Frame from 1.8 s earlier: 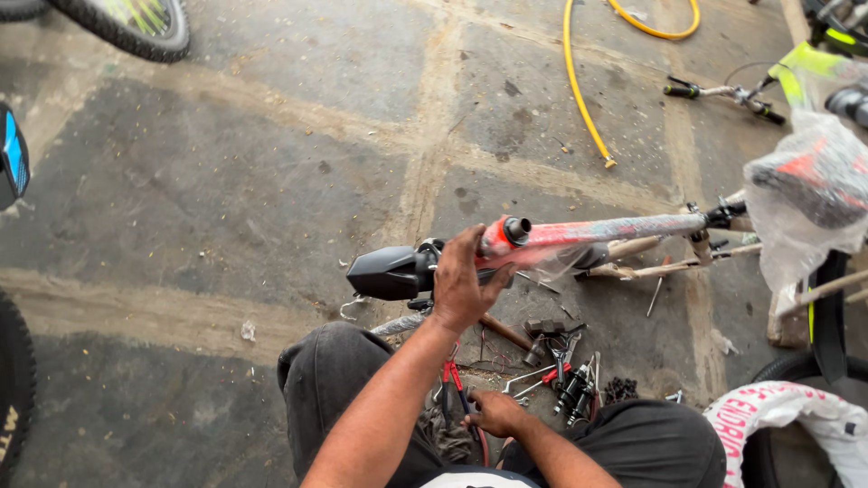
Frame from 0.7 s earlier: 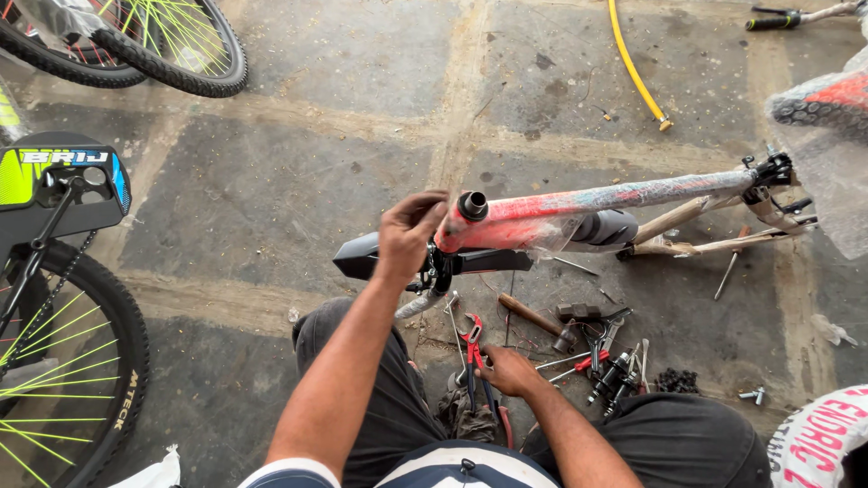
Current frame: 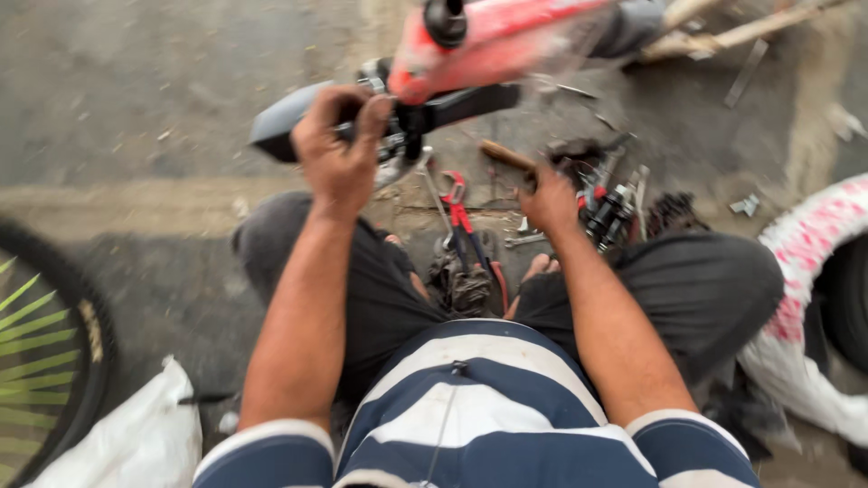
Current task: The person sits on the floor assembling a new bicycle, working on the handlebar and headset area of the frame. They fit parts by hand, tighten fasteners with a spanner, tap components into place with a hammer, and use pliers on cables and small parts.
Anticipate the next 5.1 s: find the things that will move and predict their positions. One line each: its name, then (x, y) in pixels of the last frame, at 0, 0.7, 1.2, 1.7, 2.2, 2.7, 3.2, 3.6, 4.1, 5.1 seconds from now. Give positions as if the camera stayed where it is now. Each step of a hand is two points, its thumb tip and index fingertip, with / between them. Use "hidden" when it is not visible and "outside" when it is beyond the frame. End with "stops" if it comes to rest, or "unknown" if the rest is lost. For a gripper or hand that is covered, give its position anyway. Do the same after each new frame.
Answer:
black headset lock nut: (349, 125) hidden hidden outside (536, 180) (435, 137) (443, 145) (450, 149) (447, 144) (475, 13)
small black headset washer: hidden (678, 308) hidden hidden hidden (533, 152) (564, 56) outside (466, 9) hidden
left hand: (378, 102)/(364, 106) (380, 24)/(387, 26) (355, 11)/outside outside (554, 214)/(563, 170) (458, 143)/(457, 121) (469, 158)/(458, 142) (474, 163)/(460, 141) (476, 168)/(429, 106) (491, 64)/outside
right hand: (511, 186)/(527, 172) (664, 298)/(675, 298) (566, 295)/(581, 287) (558, 288)/(563, 283) (607, 203)/(612, 186) (535, 133)/(526, 134) (558, 47)/(553, 44) (484, 25)/outside (481, 92)/(490, 69) (493, 27)/(466, 2)

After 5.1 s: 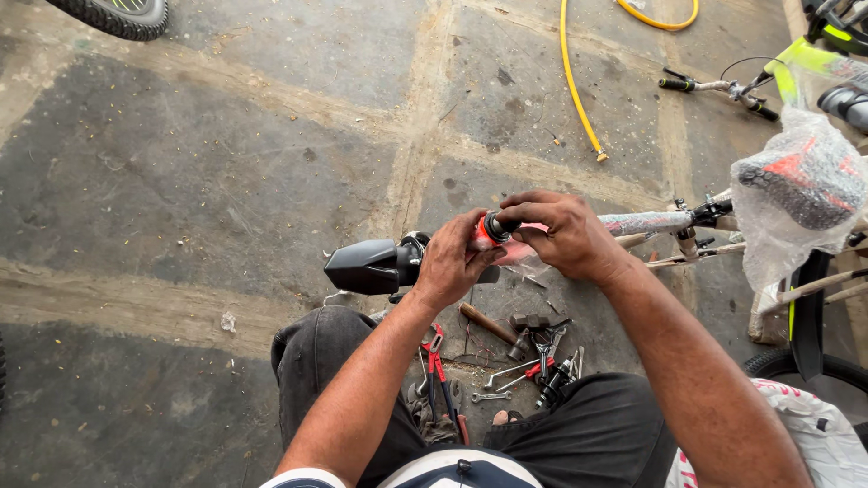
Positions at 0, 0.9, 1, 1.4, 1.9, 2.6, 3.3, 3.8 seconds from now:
red bubble-wrapped bicycle frame: (604, 228) (604, 228) (604, 228) (604, 228) (604, 228) (604, 228) (604, 228) (622, 226)
left hand: (503, 254)/(484, 211) (504, 255)/(486, 212) (504, 254)/(485, 209) (505, 257)/(485, 212) (505, 256)/(485, 212) (507, 258)/(486, 212) (505, 258)/(486, 211) (514, 246)/(506, 204)
right hand: (516, 235)/(501, 218) (510, 241)/(499, 210) (502, 234)/(508, 199) (504, 235)/(501, 212) (502, 230)/(509, 196) (508, 233)/(500, 198) (522, 190)/(535, 189) (506, 202)/(509, 211)

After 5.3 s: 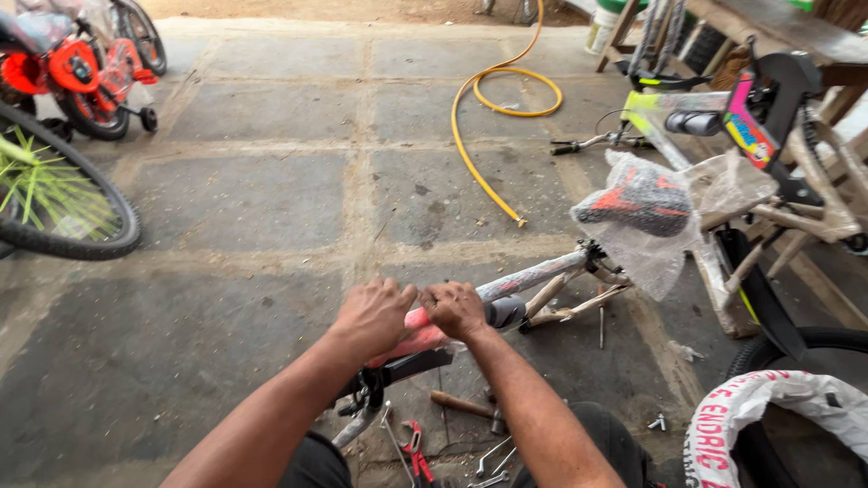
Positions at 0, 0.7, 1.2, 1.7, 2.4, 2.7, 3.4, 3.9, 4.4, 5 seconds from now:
bicycle fork with black mudguard: (355, 384) (308, 387) (307, 391) (352, 399) (358, 400) (357, 400) (356, 401) (356, 400) (315, 392) (315, 392)
red bubble-wrapped bicycle frame: (509, 286) (505, 294) (504, 296) (504, 297) (504, 297) (506, 298) (505, 295) (506, 297) (498, 298) (489, 298)
left hand: (416, 329)/(407, 298) (439, 348)/(409, 313) (407, 328)/(401, 314) (434, 342)/(423, 314) (425, 330)/(428, 316) (442, 352)/(426, 328) (430, 348)/(412, 314) (428, 339)/(417, 322) (422, 330)/(406, 316) (420, 337)/(409, 320)
right hand: (418, 293)/(427, 303) (423, 298)/(432, 306) (422, 301)/(433, 310) (422, 303)/(435, 309) (425, 303)/(431, 301) (423, 304)/(434, 307) (425, 300)/(432, 298) (423, 303)/(433, 302) (408, 334)/(408, 311) (399, 333)/(425, 320)

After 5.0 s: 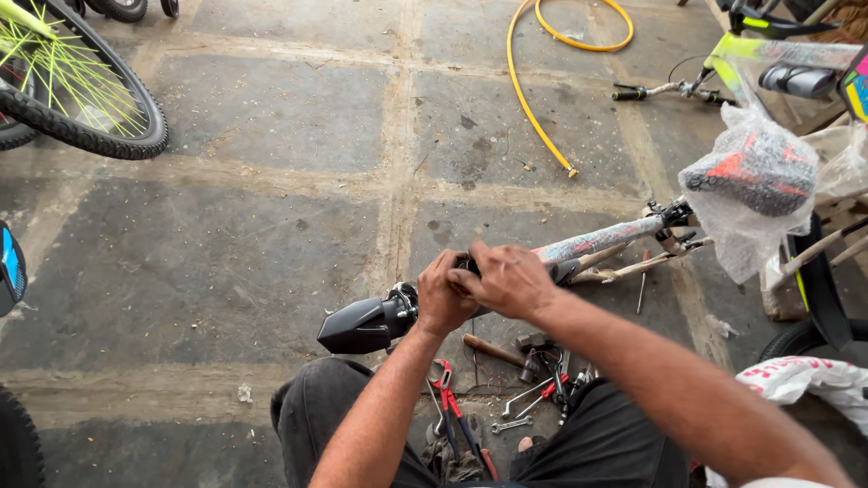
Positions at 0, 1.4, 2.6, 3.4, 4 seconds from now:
dirty grey rag: (453, 449) (453, 449) (453, 449) (453, 449) outside
red bubble-wrapped bicycle frame: (563, 251) (564, 250) (564, 252) (515, 273) (515, 273)
right hand: (458, 275)/(485, 265) (458, 279)/(465, 261) (475, 277)/(471, 260) (525, 306)/(540, 295) outside

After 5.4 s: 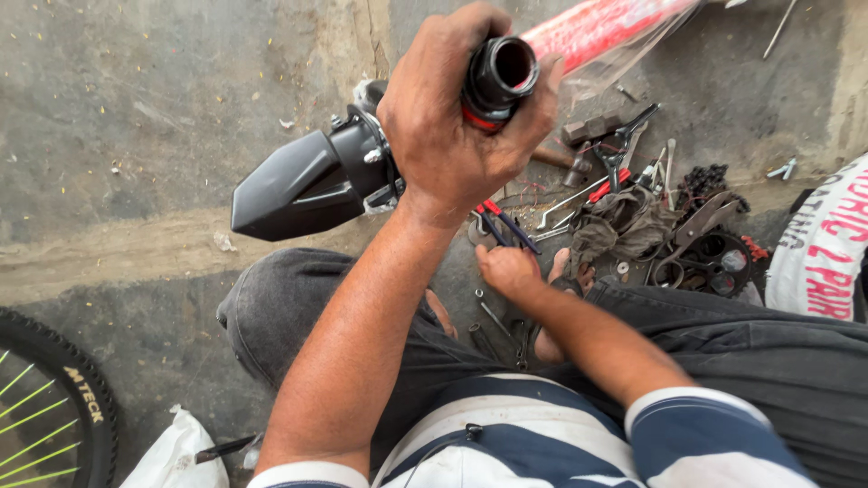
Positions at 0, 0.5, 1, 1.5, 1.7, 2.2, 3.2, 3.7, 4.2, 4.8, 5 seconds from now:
large flat silver spanner: (491, 247) (478, 258) (654, 189) (679, 12) (673, 73) outside outside outside (600, 269) outside (748, 8)
black headset lock nut: (506, 70) (506, 70) (506, 70) (507, 9) (499, 8) (537, 43) (530, 65) (539, 51) (493, 148) (482, 51) (482, 51)
bicycle fork with black mudguard: (319, 180) (319, 180) (319, 180) (319, 180) (319, 180) (319, 180) (319, 180) (319, 180) (319, 180) (319, 180) (304, 167)
left hand: (555, 66)/(503, 31) (549, 68)/(503, 33) (546, 40)/outside (541, 37)/outside (541, 24)/outside (568, 75)/(515, 40) (570, 74)/(529, 35) (556, 95)/(527, 35) (542, 39)/outside (560, 36)/outside (547, 17)/outside
right hand: (482, 258)/(485, 255) (467, 259)/(479, 240) (639, 157)/(616, 170) outside (754, 53)/(688, 48) outside outside outside (544, 247)/(572, 215) outside outside/(702, 1)

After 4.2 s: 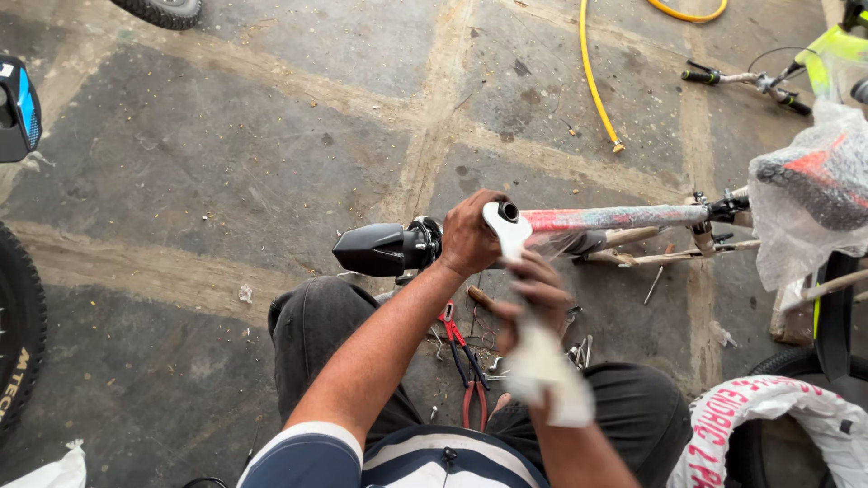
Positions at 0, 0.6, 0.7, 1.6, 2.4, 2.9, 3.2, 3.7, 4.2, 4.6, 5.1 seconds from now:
large flat silver spanner: (532, 309) (645, 228) (617, 261) (537, 326) (534, 335) (538, 318) (560, 254) (559, 180) (566, 207) (559, 240) (551, 230)
black headset lock nut: (507, 213) (506, 198) (506, 198) (506, 198) (506, 198) (506, 198) (506, 198) (506, 198) (504, 192) (506, 201) (505, 200)
bicycle fork with black mudguard: (385, 249) (385, 249) (386, 244) (382, 236) (381, 237) (382, 236) (381, 235) (383, 239) (383, 239) (379, 237) (373, 233)
left hand: (518, 232)/(503, 205) (527, 230)/(504, 203) (523, 219)/(504, 196) (515, 204)/(506, 158) (505, 206)/(506, 156) (504, 216)/(501, 155) (468, 247)/(460, 217) (473, 251)/(469, 222) (475, 251)/(467, 223) (472, 253)/(461, 226) (469, 246)/(459, 222)
right hand: (509, 289)/(522, 282) (642, 203)/(621, 210) (614, 247)/(597, 253) (516, 309)/(527, 294) (554, 300)/(533, 312) (522, 303)/(520, 307) (552, 243)/(553, 230) (555, 177)/(526, 148) (551, 196)/(541, 177) (527, 240)/(548, 223) (543, 233)/(554, 239)

